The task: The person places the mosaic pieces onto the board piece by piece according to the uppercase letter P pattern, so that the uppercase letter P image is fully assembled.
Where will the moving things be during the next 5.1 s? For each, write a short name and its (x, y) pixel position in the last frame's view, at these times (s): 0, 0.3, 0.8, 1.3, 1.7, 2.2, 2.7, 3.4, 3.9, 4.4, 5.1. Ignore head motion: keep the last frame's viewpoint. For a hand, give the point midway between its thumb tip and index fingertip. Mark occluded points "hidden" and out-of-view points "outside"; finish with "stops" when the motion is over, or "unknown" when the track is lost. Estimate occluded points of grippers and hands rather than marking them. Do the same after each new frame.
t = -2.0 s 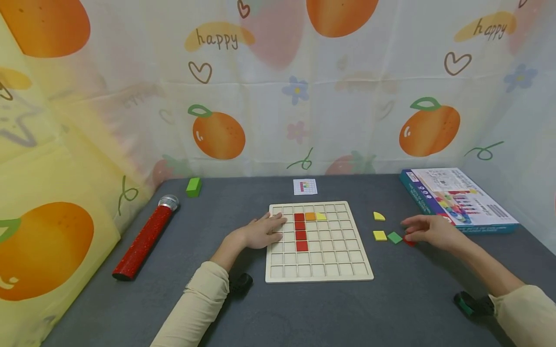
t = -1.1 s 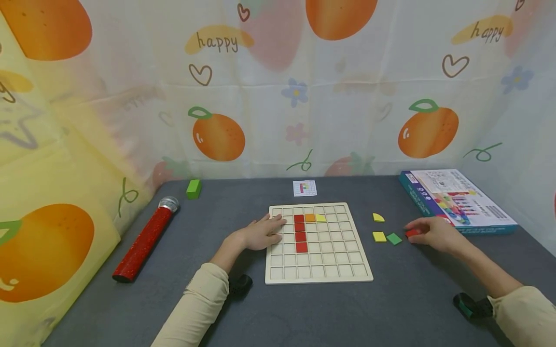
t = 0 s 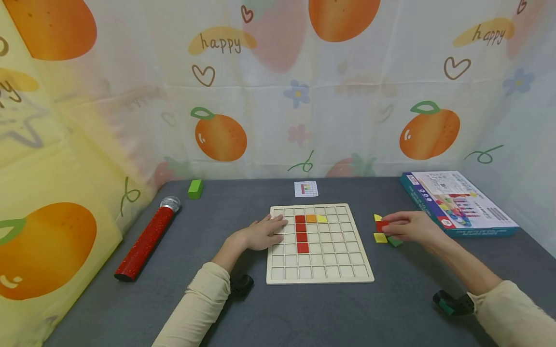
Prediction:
red square tile: (381, 227) (373, 229) (360, 232) (348, 236) (338, 236) (327, 243) (320, 248) (311, 255) (307, 258) stops
right hand: (376, 224) (368, 227) (355, 230) (342, 233) (332, 234) (321, 239) (315, 246) (304, 253) stops

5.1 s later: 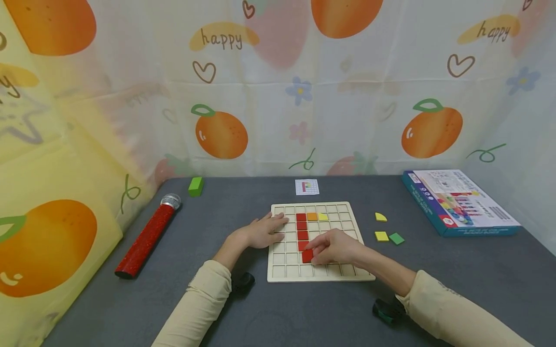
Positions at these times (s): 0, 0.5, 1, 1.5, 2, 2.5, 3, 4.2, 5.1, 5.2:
right hand: (303, 255) (301, 254) (301, 250) (306, 245) (325, 231) (341, 222) (353, 216) (376, 212) (382, 217) (384, 219)

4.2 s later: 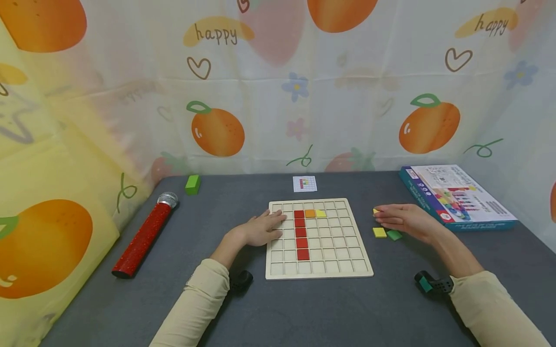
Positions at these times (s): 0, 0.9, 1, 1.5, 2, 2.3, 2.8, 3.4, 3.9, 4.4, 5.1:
green square tile: (394, 234) (394, 234) (394, 234) (394, 234) (391, 230) (391, 230) (392, 227) (390, 219) (384, 215) (369, 215) (354, 222)
right hand: (374, 209) (380, 213) (381, 215) (381, 226) (378, 223) (378, 224) (379, 222) (382, 214) (379, 211) (365, 212) (350, 218)

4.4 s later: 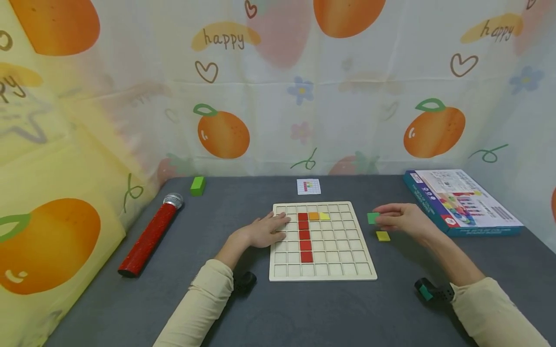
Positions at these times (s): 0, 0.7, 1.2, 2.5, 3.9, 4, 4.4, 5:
green square tile: (374, 218) (358, 224) (348, 225) (324, 231) (317, 234) stops
right hand: (369, 215) (354, 221) (344, 221) (320, 227) (313, 228) stops

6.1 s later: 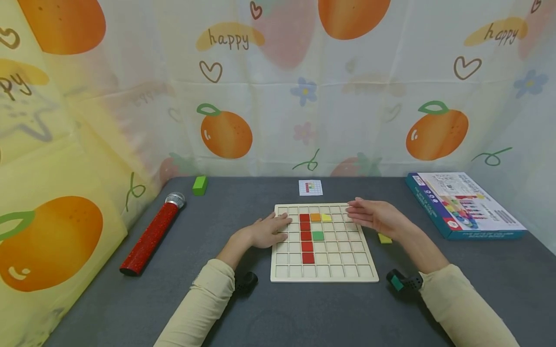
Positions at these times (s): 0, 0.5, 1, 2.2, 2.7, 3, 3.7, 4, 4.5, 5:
yellow quarter-circle tile: (384, 219) (384, 219) (384, 219) (383, 217) (382, 217) (381, 217) (380, 217) (379, 214) (369, 213) (360, 214)
right hand: (348, 201) (360, 194) (369, 194) (373, 214) (373, 215) (371, 215) (371, 213) (369, 210) (361, 208) (352, 211)

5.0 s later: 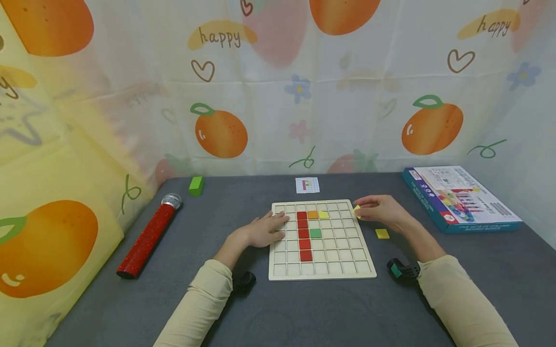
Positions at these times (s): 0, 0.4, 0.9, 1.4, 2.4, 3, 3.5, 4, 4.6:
yellow quarter-circle tile: (357, 211) (350, 212) (343, 217) (337, 225) (331, 230) (327, 232) stops
right hand: (349, 208) (343, 209) (334, 214) (330, 219) (324, 224) stops

